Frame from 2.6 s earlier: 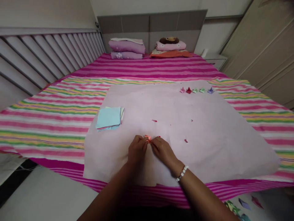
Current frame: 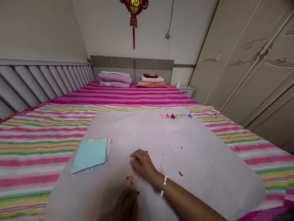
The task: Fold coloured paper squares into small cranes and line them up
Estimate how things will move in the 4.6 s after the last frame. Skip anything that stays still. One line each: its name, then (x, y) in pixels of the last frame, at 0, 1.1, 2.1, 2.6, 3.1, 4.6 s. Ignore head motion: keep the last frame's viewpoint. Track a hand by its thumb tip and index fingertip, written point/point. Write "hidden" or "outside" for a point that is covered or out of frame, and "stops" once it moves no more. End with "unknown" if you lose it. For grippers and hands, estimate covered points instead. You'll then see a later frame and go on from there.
light blue paper square: (90, 154) (94, 152) (106, 174) (123, 202) (144, 211) (122, 200)
left hand: (133, 198)/(138, 195) (101, 163)/(99, 156) (89, 178)/(96, 164) (116, 189)/(122, 183) (137, 204)/(128, 183) (124, 197)/(126, 185)
right hand: (135, 159)/(131, 157) (119, 183)/(114, 184) (130, 181)/(128, 184) (135, 208)/(133, 188) (148, 198)/(144, 200) (145, 214)/(148, 187)

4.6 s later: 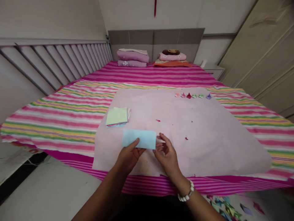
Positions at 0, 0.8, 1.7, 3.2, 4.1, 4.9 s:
light blue paper square: (140, 139) (144, 141) (152, 143) (148, 148) (149, 150) (151, 148)
left hand: (140, 138)/(141, 133) (148, 145)/(151, 142) (151, 147)/(148, 149) (146, 141)/(147, 148) (148, 142)/(150, 148) (149, 142)/(149, 143)
right hand: (154, 149)/(158, 135) (154, 148)/(153, 148) (153, 145)/(153, 142) (161, 135)/(156, 139) (153, 144)/(153, 141) (150, 147)/(152, 143)

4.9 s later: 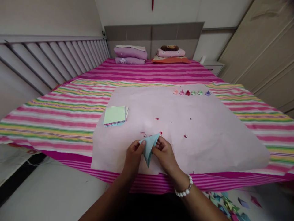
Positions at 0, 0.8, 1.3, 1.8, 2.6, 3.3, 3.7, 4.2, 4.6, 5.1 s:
light blue paper square: (149, 147) (151, 149) (149, 147) (151, 141) (151, 142) (150, 142) (149, 142) stops
left hand: (147, 141)/(147, 142) (145, 144)/(147, 136) (145, 145)/(148, 139) (143, 144)/(148, 141) (147, 148)/(143, 134) (147, 147)/(149, 145) (146, 148)/(146, 145) (147, 149)/(148, 142) (150, 156)/(149, 142) (149, 151)/(148, 142)
right hand: (148, 146)/(150, 142) (155, 142)/(150, 140) (156, 144)/(151, 141) (154, 145)/(154, 137) (153, 146)/(155, 146) (152, 146)/(153, 138) (153, 146)/(152, 138) (155, 147)/(153, 145) stops

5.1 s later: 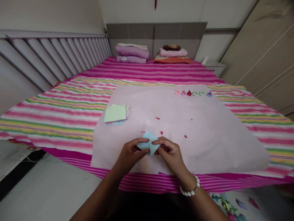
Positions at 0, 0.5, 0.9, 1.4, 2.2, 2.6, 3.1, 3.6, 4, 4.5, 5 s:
light blue paper square: (149, 143) (148, 143) (150, 145) (150, 146) (153, 148) (153, 149) (153, 143) (147, 145) (147, 147) (151, 149) (154, 147)
left hand: (149, 151)/(149, 141) (147, 148)/(146, 139) (146, 146)/(147, 144) (146, 143)/(146, 141) (150, 149)/(150, 147) (148, 148)/(148, 144) (149, 146)/(146, 138) (146, 148)/(148, 141) (146, 148)/(146, 139) (148, 147)/(149, 142) (148, 154)/(157, 149)
right hand: (156, 147)/(153, 145) (157, 147)/(151, 143) (152, 147)/(151, 140) (153, 144)/(155, 148) (155, 142)/(155, 149) (154, 144)/(153, 145) (152, 145)/(152, 144) (152, 147)/(150, 147) (153, 148)/(149, 150) (154, 146)/(152, 144) (156, 144)/(155, 143)

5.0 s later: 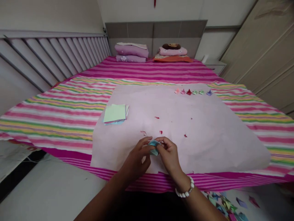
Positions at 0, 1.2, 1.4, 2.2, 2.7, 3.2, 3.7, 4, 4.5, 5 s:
left hand: (147, 154)/(156, 148) (151, 148)/(152, 147) (150, 148)/(151, 147) (151, 149)/(149, 147) (149, 148)/(149, 144) (149, 150)/(149, 144) (150, 149)/(150, 150) (147, 147)/(145, 147) (149, 147)/(151, 146) (150, 152)/(147, 150)
right hand: (156, 143)/(154, 142) (153, 146)/(152, 141) (152, 146)/(154, 145) (155, 148)/(153, 146) (152, 148)/(154, 146) (154, 148)/(153, 142) (153, 148)/(152, 151) (154, 147)/(157, 151) (154, 145)/(154, 147) (154, 146)/(154, 149)

